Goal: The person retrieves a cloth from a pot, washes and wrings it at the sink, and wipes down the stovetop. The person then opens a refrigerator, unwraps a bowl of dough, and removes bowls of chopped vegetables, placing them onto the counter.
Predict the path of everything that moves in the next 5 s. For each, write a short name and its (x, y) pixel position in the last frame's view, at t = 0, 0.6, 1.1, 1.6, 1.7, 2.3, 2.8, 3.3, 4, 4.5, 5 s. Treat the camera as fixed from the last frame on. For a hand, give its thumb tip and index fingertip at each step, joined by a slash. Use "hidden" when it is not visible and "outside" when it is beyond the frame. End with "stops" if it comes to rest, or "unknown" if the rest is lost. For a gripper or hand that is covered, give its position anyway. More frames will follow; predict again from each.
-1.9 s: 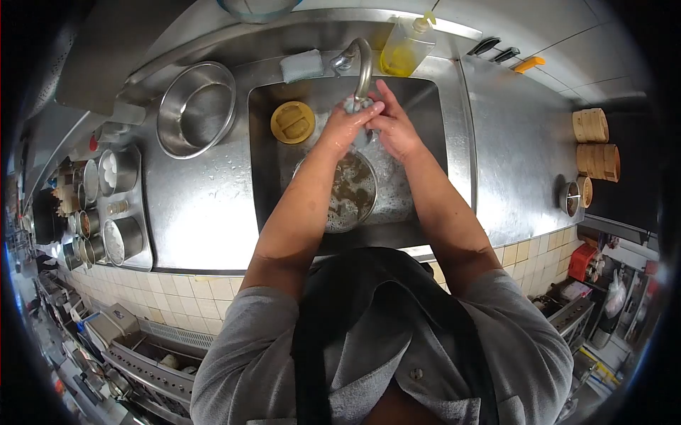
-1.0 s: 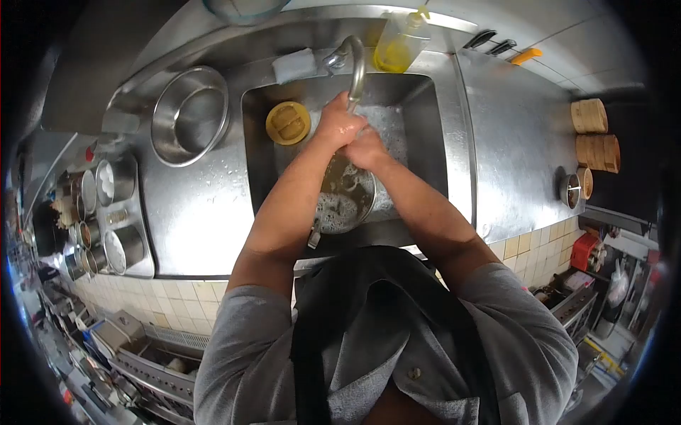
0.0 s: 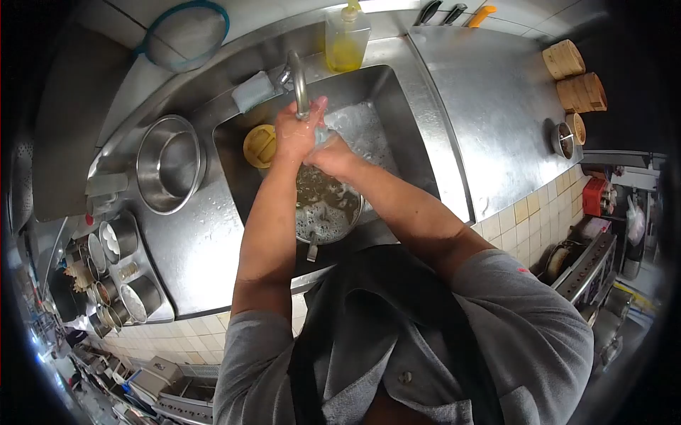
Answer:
light blue cloth: (318, 135) (314, 130) (308, 122) (322, 143) (328, 146) (330, 152) (358, 181) (397, 208) (529, 247) (560, 214) (583, 234)
chrome faucet lever: (286, 81) (286, 81) (284, 79) (278, 98) (274, 103) (287, 86) stops
left hand: (325, 103)/(315, 112) (318, 103)/(318, 95) (286, 85)/(286, 95) (286, 92)/(282, 103) (288, 94)/(280, 107) (339, 141)/(336, 130) (370, 167)/(362, 167) (399, 194)/(400, 178) (527, 240)/(526, 231) (549, 151)/(547, 144) (580, 246)/(585, 227)
right hand: (301, 158)/(309, 151) (299, 157)/(300, 129) (301, 145)/(309, 118) (312, 157)/(317, 145) (319, 161)/(323, 150) (331, 179)/(322, 163) (342, 209)/(346, 193) (406, 207)/(405, 198) (546, 236)/(546, 236) (593, 250)/(591, 249) (601, 222)/(602, 221)

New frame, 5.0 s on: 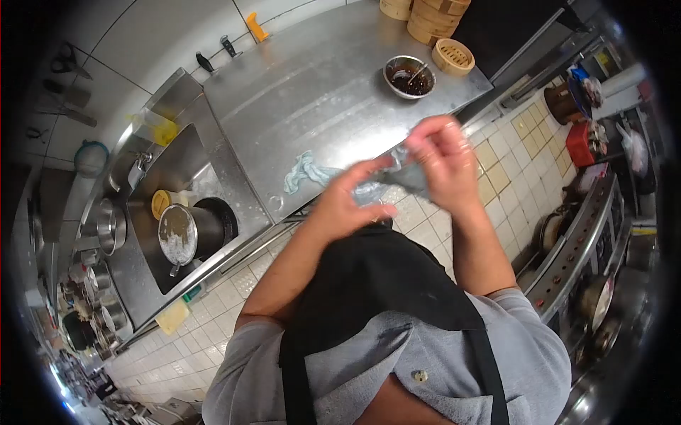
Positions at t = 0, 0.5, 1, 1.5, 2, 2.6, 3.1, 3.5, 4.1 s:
light blue cloth: (367, 183) (401, 214) (382, 269) (410, 243) (381, 261) (348, 126) (343, 136) (333, 137) (401, 70)
small steel bowl of dark sauce with spoon: (409, 78) (409, 78) (409, 78) (409, 78) (409, 78) (409, 78) (409, 78) (408, 78) (275, 93)
left hand: (394, 206)/(389, 169) (402, 221)/(398, 214) (348, 277)/(342, 270) (325, 272)/(330, 269) (339, 264)/(335, 250) (303, 193)/(281, 173) (292, 137)/(274, 134) (391, 82)/(381, 85) (260, 114)/(259, 115)
right hand: (413, 141)/(414, 138) (425, 226)/(424, 210) (421, 280)/(432, 262) (534, 165)/(478, 140) (412, 238)/(403, 231) (437, 115)/(429, 103) (373, 108)/(371, 99) (344, 165)/(327, 149) (388, 81)/(396, 62)

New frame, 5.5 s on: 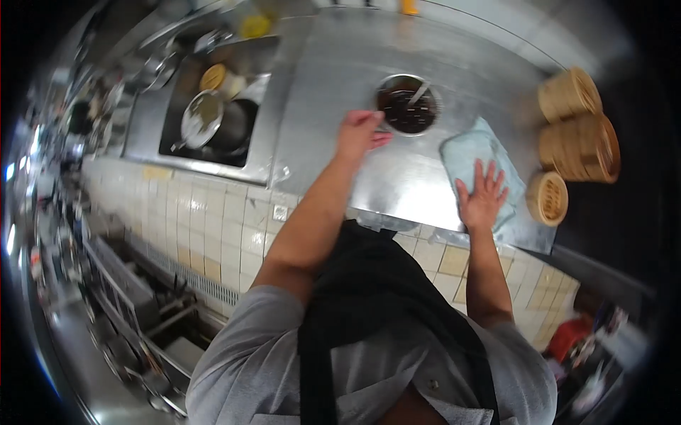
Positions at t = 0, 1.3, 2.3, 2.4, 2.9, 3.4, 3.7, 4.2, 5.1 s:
light blue cloth: (481, 170) (236, 178) (145, 129) (141, 127) (143, 101) (172, 108) (138, 142) (168, 161) (266, 159)
small steel bowl of dark sauce with spoon: (408, 104) (422, 100) stops
left hand: (379, 113)/(376, 114) (178, 251)/(183, 250) (153, 264)/(156, 266) (147, 260)/(149, 262) (142, 229)/(145, 231) (133, 195)/(136, 196) (138, 194)/(141, 195) (148, 201)/(151, 198) (131, 140)/(134, 142)
right hand: (460, 183)/(480, 161) (234, 189)/(236, 179) unknown

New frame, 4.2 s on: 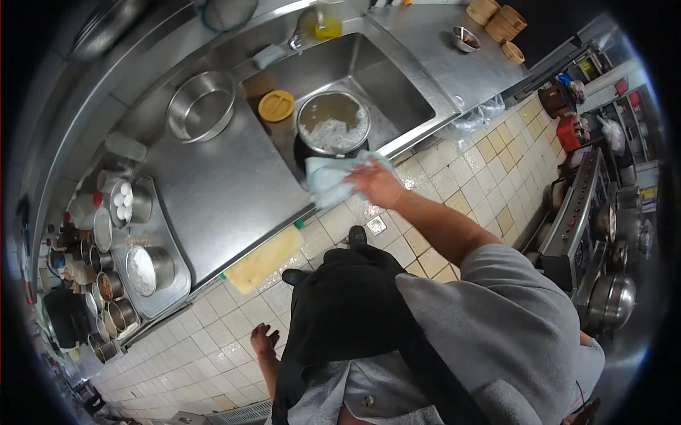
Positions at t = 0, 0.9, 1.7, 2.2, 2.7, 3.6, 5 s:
light blue cloth: (343, 176) (453, 92) (389, 37) (380, 45) (340, 65) (318, 65) (331, 52)
left hand: (265, 325)/(261, 321) (239, 204)/(243, 208) (295, 55)/(283, 55) (296, 54)/(289, 51) (299, 43)/(289, 47) (311, 75)/(302, 77) (342, 43)/(334, 43)
right hand: (358, 189)/(348, 181) (426, 101)/(453, 92) (384, 57)/(384, 42) (380, 45)/(378, 50) (349, 59)/(349, 63) (324, 47)/(323, 46) (327, 73)/(320, 67)

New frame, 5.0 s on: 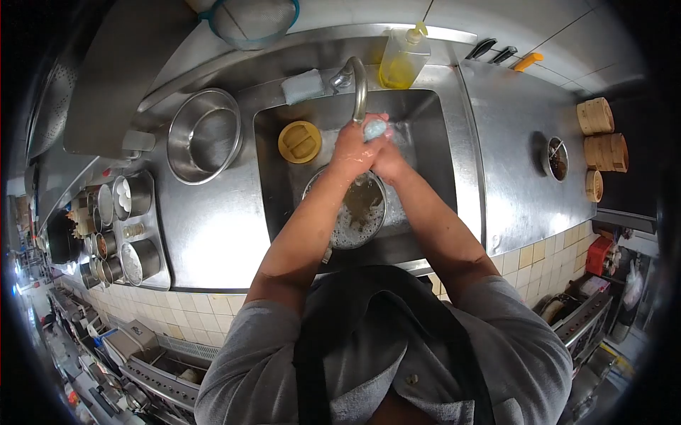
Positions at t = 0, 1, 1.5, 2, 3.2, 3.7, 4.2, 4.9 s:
light blue cloth: (375, 131) (362, 138) (362, 128) (342, 132) (358, 116) (362, 155) (361, 150) (435, 131)
left hand: (390, 132)/(382, 123) (373, 126)/(363, 110) (367, 113)/(359, 107) (330, 104)/(330, 106) (361, 106)/(355, 108) (358, 120)/(360, 120) (348, 109)/(358, 125) (363, 117)/(354, 109)
right hand: (356, 157)/(355, 138) (354, 160)/(350, 135) (360, 151)/(369, 128) (353, 162)/(364, 123) (350, 142)/(373, 112) (344, 163)/(345, 143) (344, 162)/(351, 136) (430, 136)/(440, 131)

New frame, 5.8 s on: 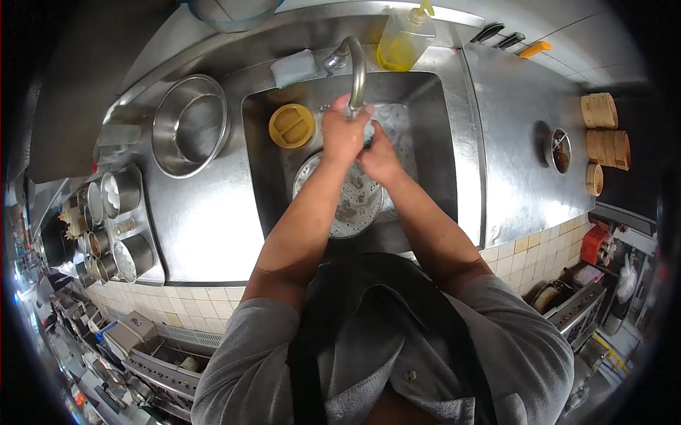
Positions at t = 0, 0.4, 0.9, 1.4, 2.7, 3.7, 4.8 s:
light blue cloth: (366, 131) (359, 141) (350, 124) (359, 137) (408, 215) (321, 277) (197, 364)
chrome faucet lever: (333, 63) (333, 63) (331, 69) (333, 77) (333, 77) (333, 77) hidden
left hand: (371, 109)/(356, 97) (366, 113)/(366, 110) (335, 70)/(335, 76) (337, 93)/(327, 96) (426, 203)/(416, 208) (314, 286)/(298, 265) (204, 359)/(196, 357)
right hand: (352, 150)/(364, 127) (335, 154)/(336, 133) (342, 149)/(343, 126) (353, 156)/(359, 138) (397, 236)/(396, 230) (334, 279)/(326, 262) (193, 373)/(190, 370)

